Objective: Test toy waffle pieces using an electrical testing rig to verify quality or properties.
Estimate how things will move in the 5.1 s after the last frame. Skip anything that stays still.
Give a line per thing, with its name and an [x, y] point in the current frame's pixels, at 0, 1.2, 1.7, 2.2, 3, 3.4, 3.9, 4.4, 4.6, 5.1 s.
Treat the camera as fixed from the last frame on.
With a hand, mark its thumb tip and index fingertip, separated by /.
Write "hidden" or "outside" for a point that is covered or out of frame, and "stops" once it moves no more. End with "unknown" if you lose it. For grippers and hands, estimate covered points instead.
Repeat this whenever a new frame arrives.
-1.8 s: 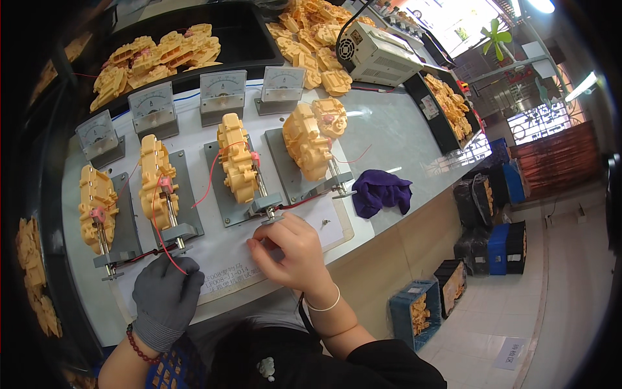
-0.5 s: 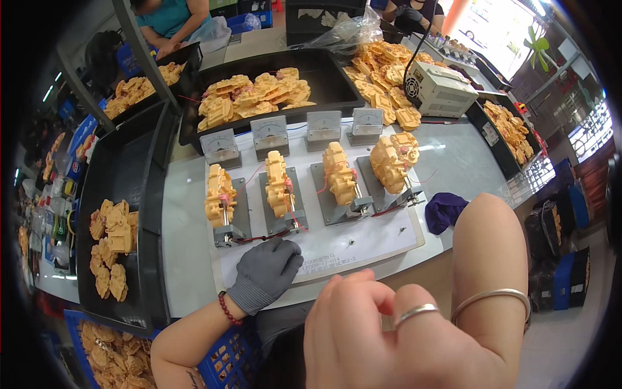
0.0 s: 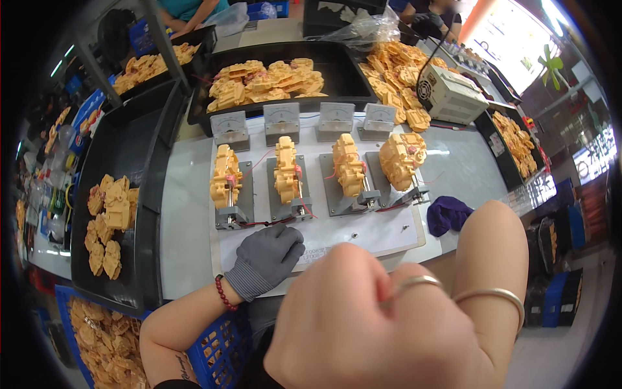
left hand: [307, 248]/[303, 242] [308, 252]/[303, 246] [307, 254]/[303, 247] [307, 256]/[302, 249] [299, 261]/[299, 253] unknown
right hand: [416, 331]/[408, 359] [353, 242]/[362, 247] [359, 235]/[364, 238] [358, 235]/[365, 238] [357, 237]/[364, 240] [359, 237]/[366, 240] [370, 242]/[370, 235] stops

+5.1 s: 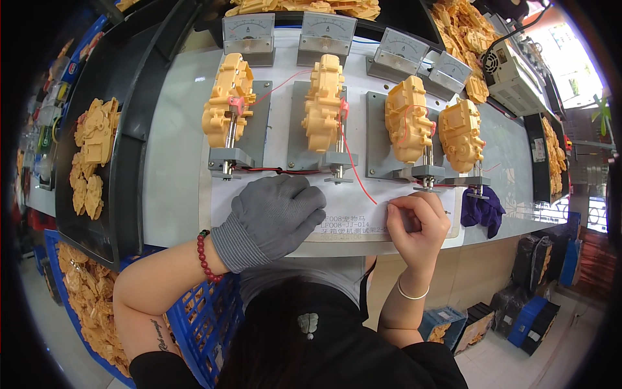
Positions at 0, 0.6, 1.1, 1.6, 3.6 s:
right hand: [392, 208]/[397, 205] [392, 214]/[397, 213] [394, 213]/[396, 211] [395, 213]/[397, 210] [438, 212]/[441, 213]

